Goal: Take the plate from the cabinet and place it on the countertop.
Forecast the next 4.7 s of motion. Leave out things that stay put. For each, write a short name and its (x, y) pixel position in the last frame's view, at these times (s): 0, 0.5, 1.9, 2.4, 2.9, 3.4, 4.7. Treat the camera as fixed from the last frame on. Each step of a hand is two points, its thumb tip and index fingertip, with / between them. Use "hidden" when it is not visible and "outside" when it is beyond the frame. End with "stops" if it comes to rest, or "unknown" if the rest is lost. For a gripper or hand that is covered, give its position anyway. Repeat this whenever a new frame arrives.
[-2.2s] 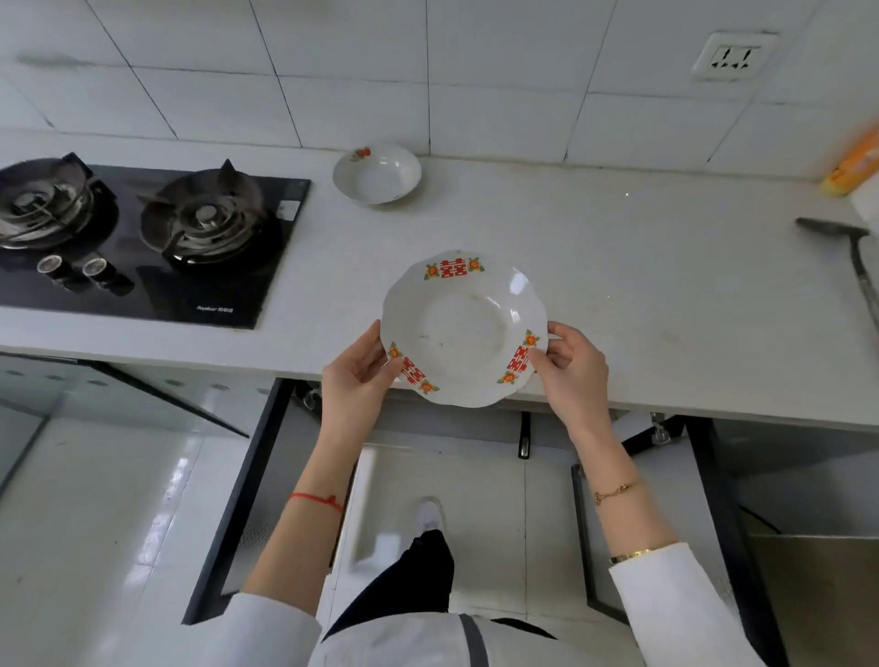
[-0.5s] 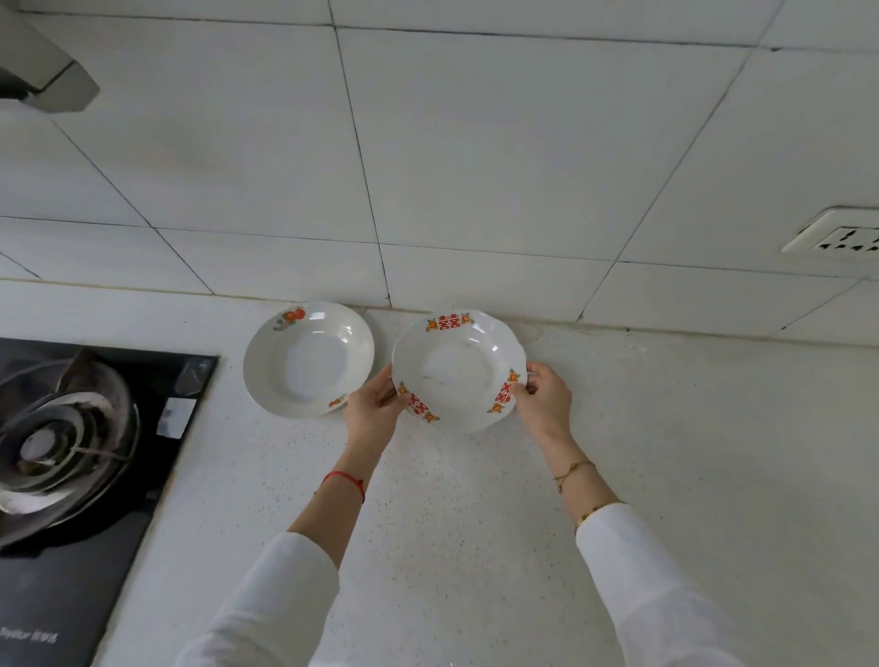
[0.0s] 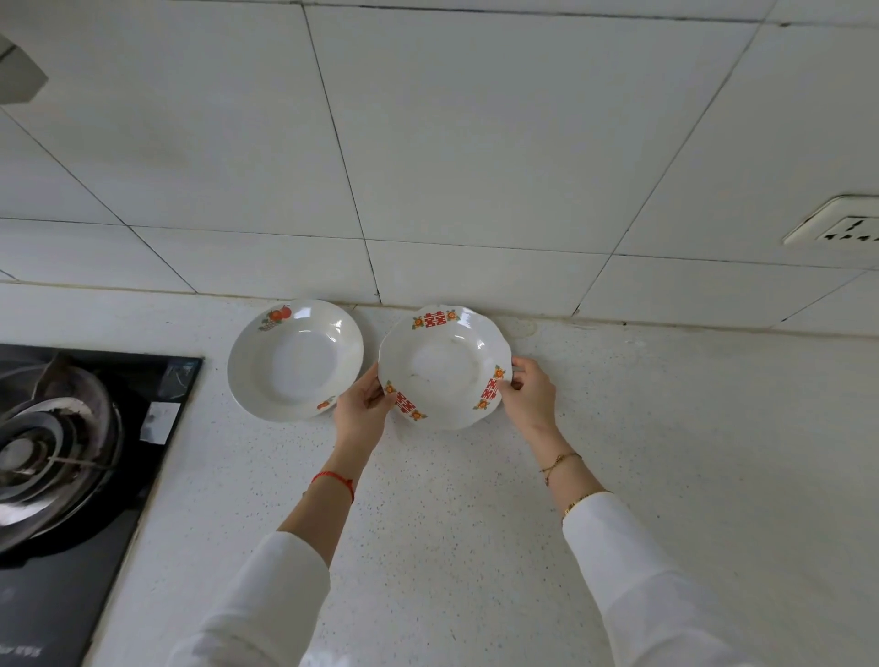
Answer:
left hand: (395, 400)/(383, 364) (382, 412)/(365, 378) outside outside outside outside (512, 599)/(495, 572)
right hand: (502, 381)/(507, 362) (506, 393)/(522, 368) outside outside outside outside (591, 601)/(600, 583)

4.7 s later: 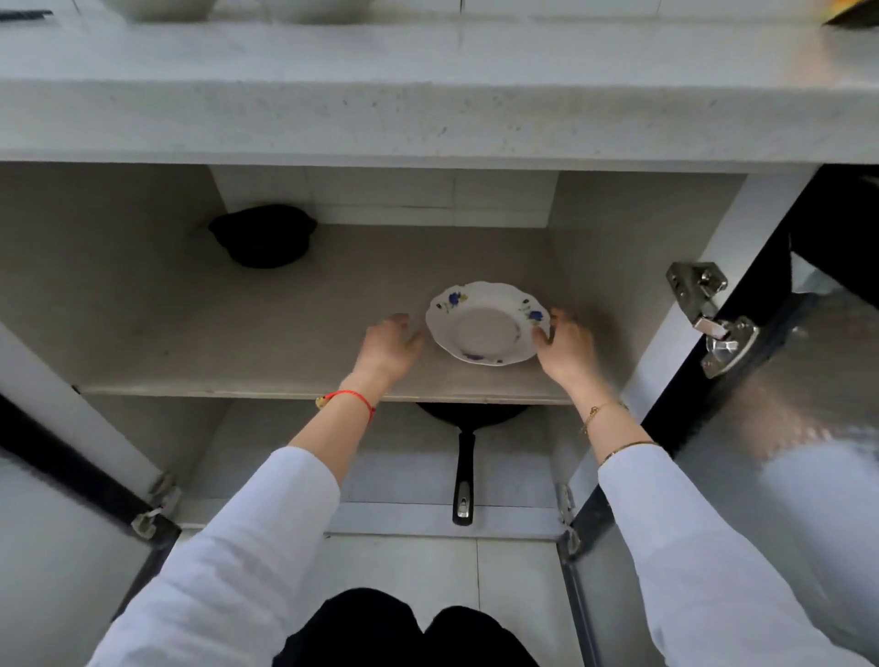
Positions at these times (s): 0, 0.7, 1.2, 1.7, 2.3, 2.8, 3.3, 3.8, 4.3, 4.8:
white plate with blue flowers: (488, 323) (485, 323) (463, 353) (411, 413) (386, 439) (348, 385) (128, 306) hidden hidden hidden
left hand: (423, 331)/(405, 321) (440, 338)/(436, 339) (408, 375)/(412, 359) (345, 442)/(352, 406) (323, 470)/(322, 427) (288, 456)/(288, 399) outside/(15, 459) unknown
right hand: (532, 327)/(544, 321) (537, 336)/(536, 337) (525, 369)/(522, 357) (490, 413)/(491, 382) (477, 434)/(480, 399) (453, 426)/(458, 389) (473, 464)/(480, 387) unknown

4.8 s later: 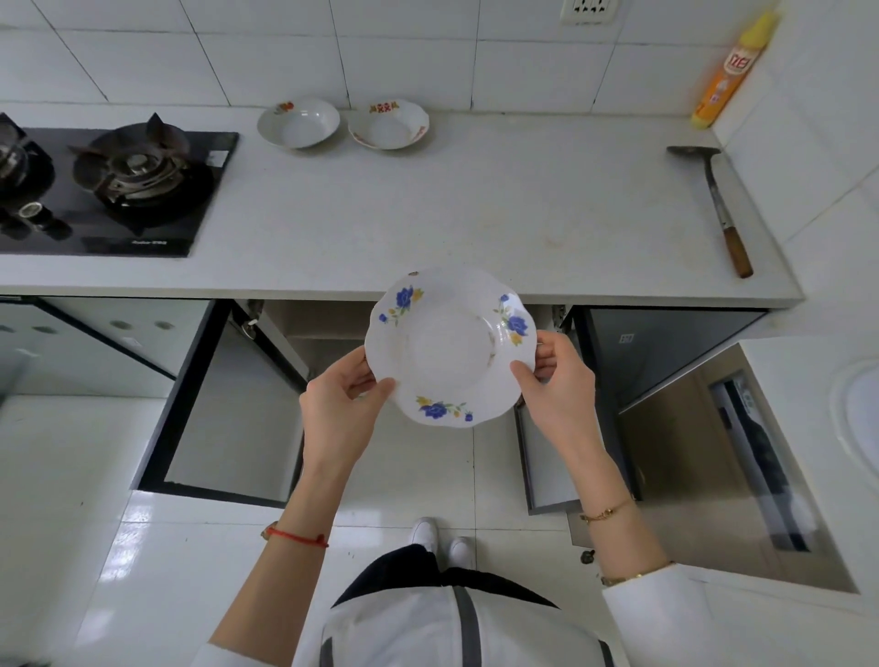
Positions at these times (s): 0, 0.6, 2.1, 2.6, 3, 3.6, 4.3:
white plate with blue flowers: (450, 347) (424, 272) (467, 104) (475, 107) (478, 120) stops
left hand: (390, 382)/(390, 341) (372, 305)/(369, 271) (432, 119)/(429, 103) (447, 118)/(441, 106) (453, 128)/(448, 119) (451, 133)/(449, 123) (446, 125)/(437, 120)
right hand: (514, 364)/(525, 336) (484, 286)/(489, 264) (508, 118)/(510, 106) (509, 118)/(512, 110) (509, 129)/(512, 123) stops

